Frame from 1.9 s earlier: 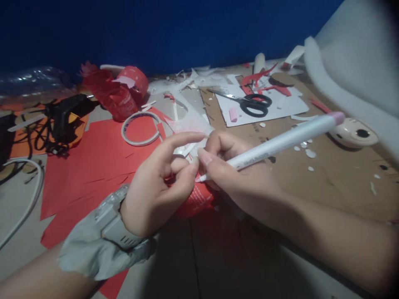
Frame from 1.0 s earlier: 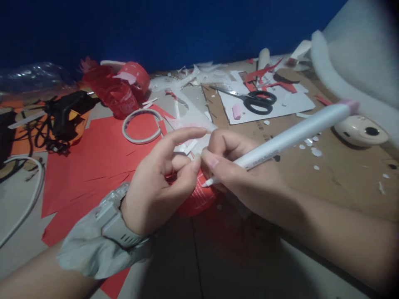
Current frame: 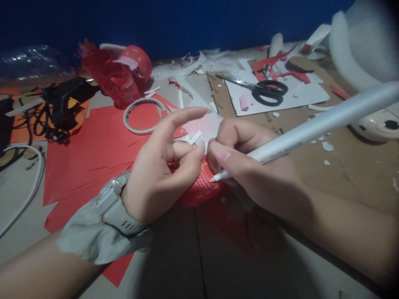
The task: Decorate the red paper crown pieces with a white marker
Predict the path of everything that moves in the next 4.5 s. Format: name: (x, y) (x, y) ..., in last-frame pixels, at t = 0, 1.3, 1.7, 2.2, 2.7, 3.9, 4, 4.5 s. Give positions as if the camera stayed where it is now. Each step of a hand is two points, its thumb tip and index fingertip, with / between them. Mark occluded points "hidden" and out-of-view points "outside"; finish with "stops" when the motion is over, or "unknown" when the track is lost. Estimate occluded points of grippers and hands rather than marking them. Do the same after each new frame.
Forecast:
white marker with pink end: (305, 132) (297, 139) (299, 140) (298, 139) (338, 142) (295, 138) (293, 139) (297, 141)
red paper crown piece with white markings: (201, 186) (200, 183) (198, 188) (198, 186) (206, 181) (202, 195) stops
left hand: (200, 149)/(207, 114) (201, 146)/(205, 114) (200, 146)/(204, 118) (199, 146)/(202, 119) (196, 147)/(202, 111) (205, 153)/(197, 104) (204, 153)/(196, 104) (204, 153)/(201, 104)
right hand: (207, 148)/(237, 165) (211, 147)/(241, 167) (208, 147)/(234, 167) (209, 148)/(231, 167) (230, 134)/(241, 162) (208, 144)/(232, 164) (207, 145)/(231, 164) (206, 147)/(229, 165)

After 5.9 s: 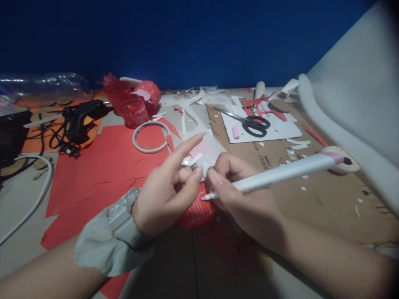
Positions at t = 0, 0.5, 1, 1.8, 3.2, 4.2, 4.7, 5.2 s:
white marker with pink end: (276, 176) (279, 179) (286, 185) (282, 183) (280, 180) hidden hidden (294, 177)
red paper crown piece with white markings: (198, 208) (198, 208) (197, 206) (195, 207) (195, 207) (199, 197) stops

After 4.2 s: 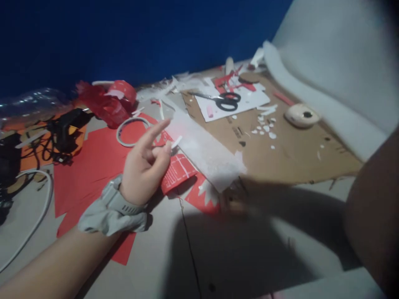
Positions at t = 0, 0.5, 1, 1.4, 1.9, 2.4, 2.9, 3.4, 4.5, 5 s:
white marker with pink end: hidden hidden (218, 131) (220, 152) (225, 144) (226, 144) (224, 149) (227, 139) (221, 141) (229, 144)
red paper crown piece with white markings: (178, 173) (180, 173) (179, 175) (178, 177) (179, 179) (178, 180) (178, 180) (181, 179) (180, 181) (177, 181)

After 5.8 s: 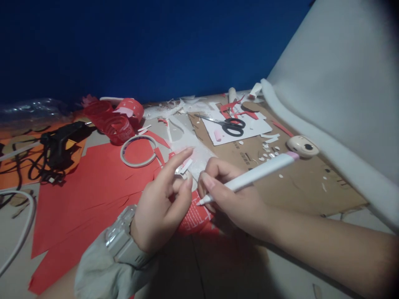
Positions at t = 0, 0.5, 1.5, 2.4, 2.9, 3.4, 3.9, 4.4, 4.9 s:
right hand: (199, 175)/(214, 191) (199, 179)/(216, 194) (200, 181)/(217, 196) (201, 181)/(216, 195) (200, 183)/(216, 197) (201, 184)/(217, 200) stops

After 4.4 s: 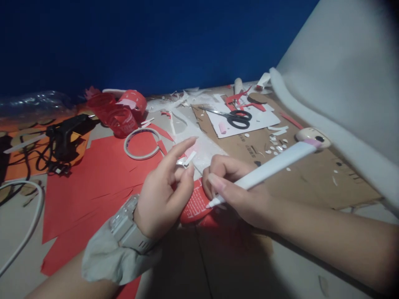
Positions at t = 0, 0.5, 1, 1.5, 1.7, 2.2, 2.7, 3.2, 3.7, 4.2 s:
white marker with pink end: (263, 172) (262, 172) (264, 173) (264, 175) (270, 170) (250, 160) (250, 163) stops
left hand: (189, 169)/(194, 139) (190, 170)/(194, 140) (189, 169)/(194, 139) (189, 169)/(194, 139) (193, 167)/(194, 140) (192, 174)/(198, 142) (191, 175)/(200, 145) stops
right hand: (206, 178)/(221, 194) (205, 176)/(221, 193) (206, 179)/(224, 195) (208, 178)/(223, 194) (214, 168)/(225, 188) (204, 160)/(220, 178) (202, 163)/(218, 179) (207, 165)/(222, 182) (205, 162)/(220, 180) (204, 165)/(220, 181)

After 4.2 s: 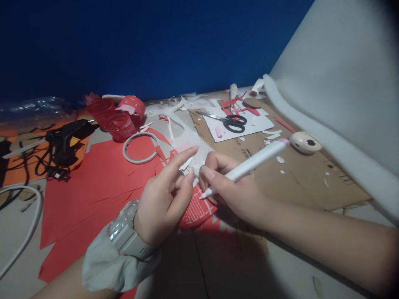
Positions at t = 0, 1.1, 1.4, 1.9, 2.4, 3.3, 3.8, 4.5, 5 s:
white marker with pink end: (246, 167) (247, 167) (249, 166) (256, 172) (247, 168) (251, 169) (253, 168) (260, 172) (255, 175)
right hand: (200, 168)/(216, 183) (200, 170)/(217, 186) (199, 170)/(217, 186) (205, 170)/(221, 187) (200, 171)/(217, 186) (200, 173)/(217, 189) (201, 175)/(218, 191) (204, 176)/(220, 193) (202, 178)/(217, 194)

